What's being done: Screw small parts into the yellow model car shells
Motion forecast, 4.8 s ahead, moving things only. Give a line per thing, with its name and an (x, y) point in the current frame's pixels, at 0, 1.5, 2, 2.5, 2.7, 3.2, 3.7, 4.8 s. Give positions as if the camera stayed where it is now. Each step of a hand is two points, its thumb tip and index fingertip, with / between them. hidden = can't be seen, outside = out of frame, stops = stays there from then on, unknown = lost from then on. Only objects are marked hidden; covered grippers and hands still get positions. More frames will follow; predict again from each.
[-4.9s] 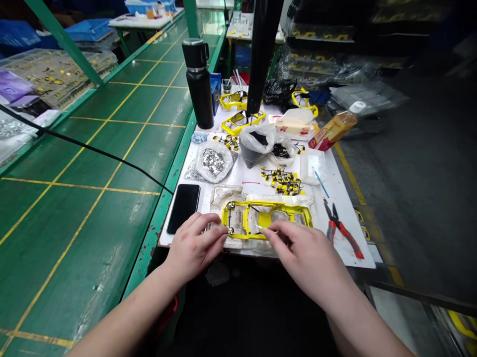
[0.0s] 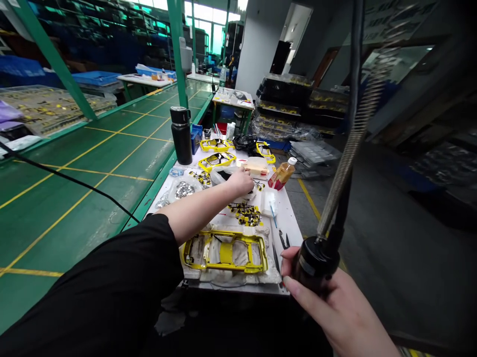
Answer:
black electric screwdriver: (315, 278) hidden hidden hidden hidden (172, 195) (171, 196) (165, 200)
left hand: (251, 193)/(252, 185) (226, 298)/(227, 296) (222, 296)/(219, 296) (189, 282)/(190, 272) (179, 272)/(180, 266) (183, 265)/(183, 263) stops

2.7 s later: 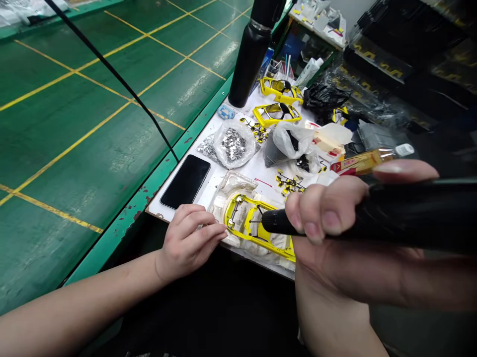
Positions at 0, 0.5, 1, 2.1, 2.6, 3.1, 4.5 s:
black electric screwdriver: hidden (291, 139) (275, 141) (266, 145) (278, 140) (290, 135) (308, 193)

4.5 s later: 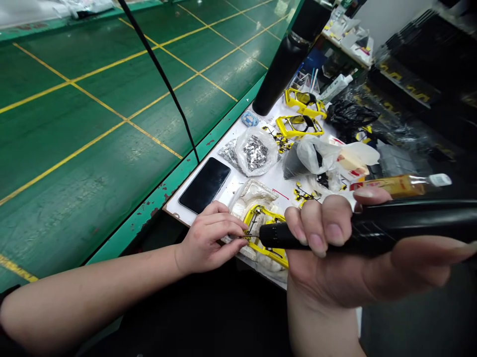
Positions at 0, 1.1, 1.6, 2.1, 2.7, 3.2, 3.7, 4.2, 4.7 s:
black electric screwdriver: (376, 228) (361, 238) (372, 236) (382, 235) (351, 229) (343, 227) (345, 239) (341, 241) (348, 229)
left hand: (247, 242)/(246, 240) (250, 244)/(248, 241) (254, 256)/(251, 232) (254, 253)/(246, 238) (252, 248)/(246, 240) (252, 249)/(245, 240) (249, 246)/(248, 239) stops
right hand: outside/(367, 198) (443, 244)/(347, 207) unknown

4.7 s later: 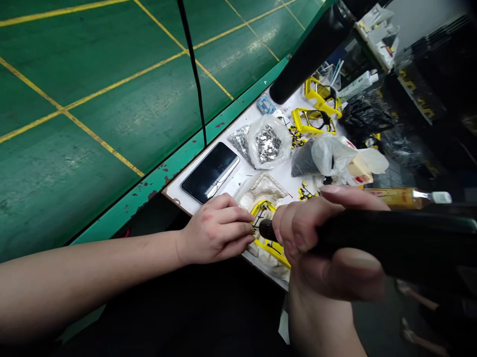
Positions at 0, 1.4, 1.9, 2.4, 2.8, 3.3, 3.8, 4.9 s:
yellow model car shell: hidden (282, 236) (292, 241) (363, 280) (394, 339) (362, 329) (339, 347) (330, 356)
red-handled pliers: hidden (334, 280) (334, 280) (334, 280) (334, 280) (334, 280) (334, 280) (326, 271)
left hand: (253, 239)/(257, 234) (246, 227)/(266, 221) (292, 233)/(314, 209) (374, 322)/(366, 241) outside (377, 346)/(401, 344) (331, 339)/(361, 336) (336, 326)/(340, 288)
right hand: (356, 259)/(333, 207) (280, 262)/(299, 221) (270, 260)/(299, 218) (320, 285)/(470, 331) (351, 318)/(402, 317) (348, 315)/(379, 308) (342, 325)/(369, 310) (323, 284)/(336, 275)

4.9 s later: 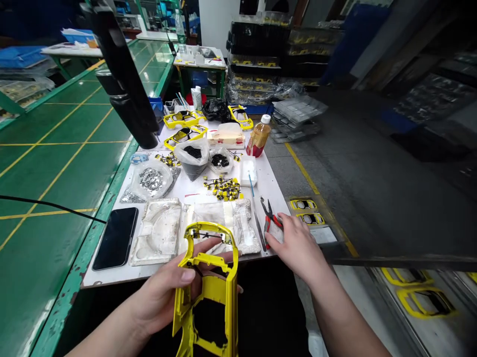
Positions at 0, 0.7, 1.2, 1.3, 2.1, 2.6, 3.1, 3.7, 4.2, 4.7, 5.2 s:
yellow model car shell: (209, 293) (209, 292) (212, 288) (212, 288) (215, 291) (221, 296) (222, 303) (201, 303) (185, 254) (183, 263) (180, 272)
red-handled pliers: (271, 219) (273, 247) (240, 251) (240, 251) (235, 245) (233, 242) (233, 242) (242, 274) (199, 303) (201, 304) (203, 309)
left hand: (190, 271)/(219, 237) (173, 293)/(220, 230) (194, 309)/(207, 227) (196, 300)/(207, 230) (222, 285)/(223, 243) (237, 275)/(224, 230) (240, 272)/(226, 231) (183, 301)/(206, 235) (176, 355)/(151, 200) unknown
right hand: (271, 231)/(279, 215) (274, 254)/(267, 242) (249, 261)/(239, 242) (249, 262)/(239, 243) (239, 255)/(236, 249) (242, 256)/(242, 252) (249, 256)/(241, 247) (250, 281)/(238, 263) (233, 295)/(201, 267) (234, 299)/(202, 273) (240, 298)/(201, 278)

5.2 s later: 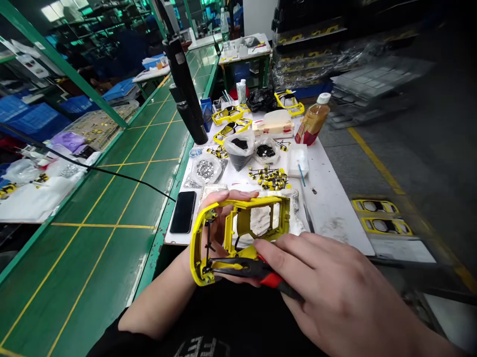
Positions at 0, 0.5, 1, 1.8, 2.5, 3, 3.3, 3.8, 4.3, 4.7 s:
yellow model car shell: (238, 236) (230, 223) (258, 204) (277, 235) (277, 227) (280, 233) (279, 229) (272, 227) stops
red-handled pliers: (257, 271) (321, 237) (328, 211) stops
left hand: (259, 285)/(218, 196) (252, 264)/(225, 185) (264, 216)/(276, 186) (286, 260)/(292, 218) (290, 241)/(287, 209) (293, 244)/(286, 218) (291, 238)/(269, 221) (290, 262)/(260, 223) (293, 260)/(279, 217) (293, 247)/(282, 214)
right hand: (292, 272)/(256, 246) (326, 246)/(312, 220) (317, 224)/(325, 210) (272, 228)/(280, 222) (272, 220)/(279, 219) (273, 222)/(280, 224) (269, 223)/(280, 220) stops

